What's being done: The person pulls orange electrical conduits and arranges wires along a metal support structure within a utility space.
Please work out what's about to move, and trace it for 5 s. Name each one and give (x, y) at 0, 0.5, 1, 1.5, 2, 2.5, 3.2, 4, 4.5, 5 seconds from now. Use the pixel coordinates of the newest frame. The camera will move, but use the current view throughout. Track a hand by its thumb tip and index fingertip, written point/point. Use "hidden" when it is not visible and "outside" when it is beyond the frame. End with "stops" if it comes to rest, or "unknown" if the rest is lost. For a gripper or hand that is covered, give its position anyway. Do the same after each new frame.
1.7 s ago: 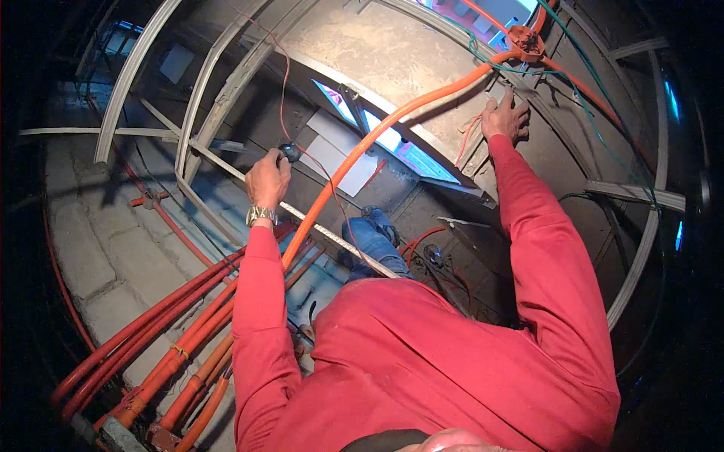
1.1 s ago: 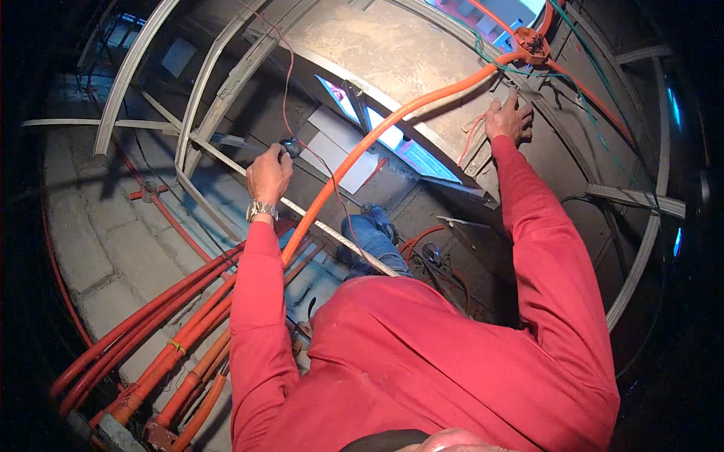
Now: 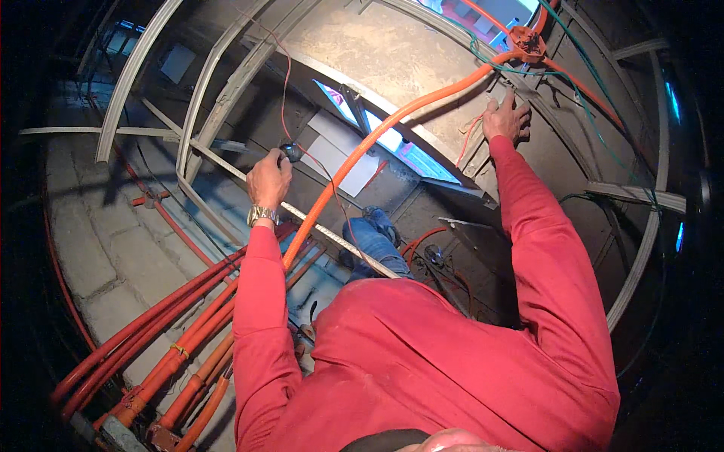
right hand: (495, 101)/(512, 89) (494, 101)/(512, 89) (494, 100)/(513, 89) (494, 101)/(512, 89) (494, 100)/(512, 89) (494, 101)/(512, 88) (494, 101)/(512, 89) (492, 99)/(510, 88) (481, 99)/(502, 89) (481, 96)/(496, 84)

